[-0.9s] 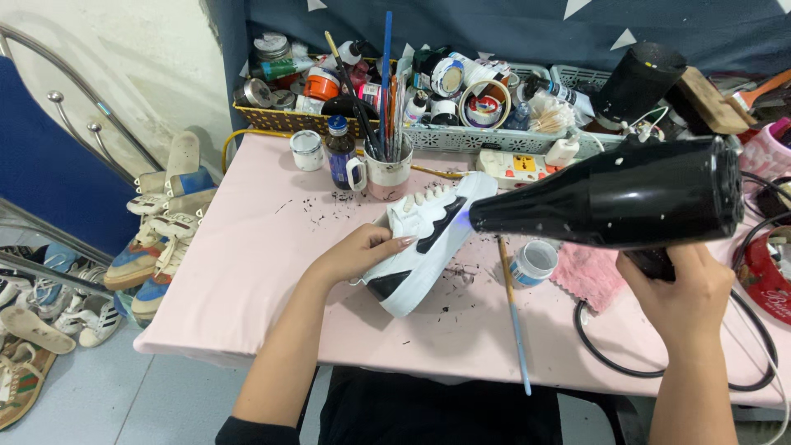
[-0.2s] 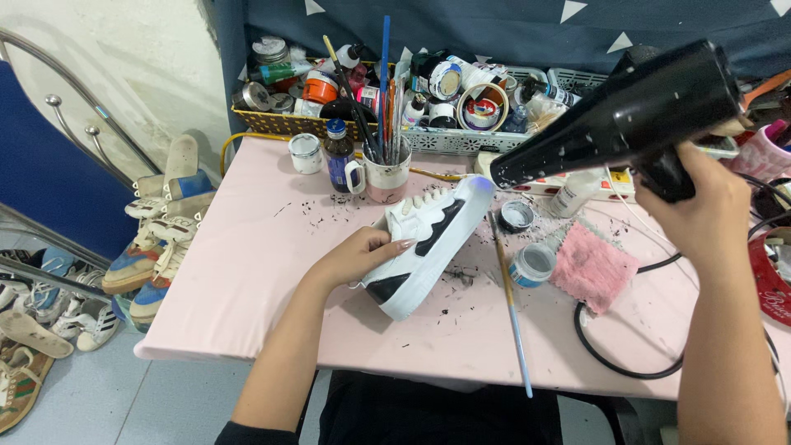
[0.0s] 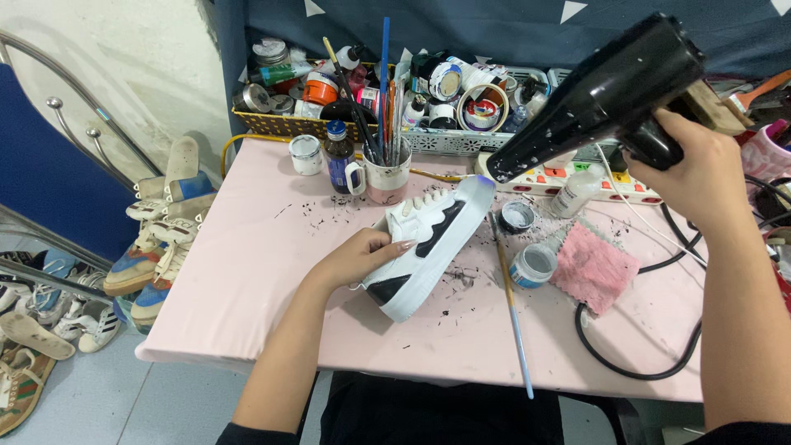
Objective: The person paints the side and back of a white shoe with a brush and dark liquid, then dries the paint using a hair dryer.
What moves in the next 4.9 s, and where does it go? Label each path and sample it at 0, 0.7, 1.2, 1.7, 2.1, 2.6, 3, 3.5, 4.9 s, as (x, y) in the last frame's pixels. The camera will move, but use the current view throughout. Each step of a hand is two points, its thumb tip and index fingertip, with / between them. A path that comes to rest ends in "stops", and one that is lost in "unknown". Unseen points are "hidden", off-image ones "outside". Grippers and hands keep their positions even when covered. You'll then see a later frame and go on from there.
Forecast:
black hair dryer: (612, 93) (574, 75) (584, 139) (534, 243) (609, 144) (594, 99) (549, 175) (602, 130) (542, 159)
white sneaker with black markings: (429, 246) (428, 245) (424, 246) (417, 241) (425, 245) (425, 245) (410, 245) (423, 245) (412, 247)
right hand: (627, 158)/(652, 120) (619, 141)/(618, 90) (617, 210)/(631, 169) (578, 288)/(587, 265) (632, 208)/(654, 180) (621, 163)/(639, 123) (585, 235)/(588, 198) (624, 199)/(646, 159) (587, 223)/(592, 172)

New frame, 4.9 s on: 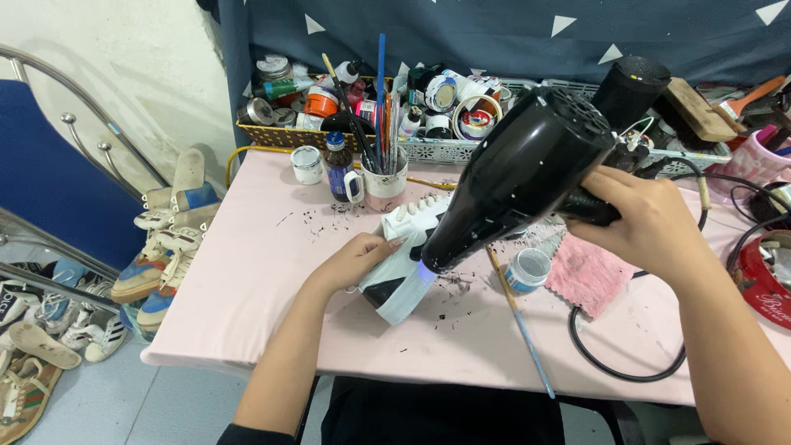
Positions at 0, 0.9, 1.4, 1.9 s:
black hair dryer: (529, 167) (581, 170) (679, 181) (648, 242)
white sneaker with black markings: (408, 253) (419, 253) (421, 254) (429, 255)
left hand: (399, 245)/(386, 269) (397, 245)/(390, 269) (402, 252)/(391, 273) (411, 273)/(403, 265)
right hand: (573, 228)/(576, 179) (601, 226)/(618, 205) (659, 242)/(676, 243) (640, 287)/(670, 277)

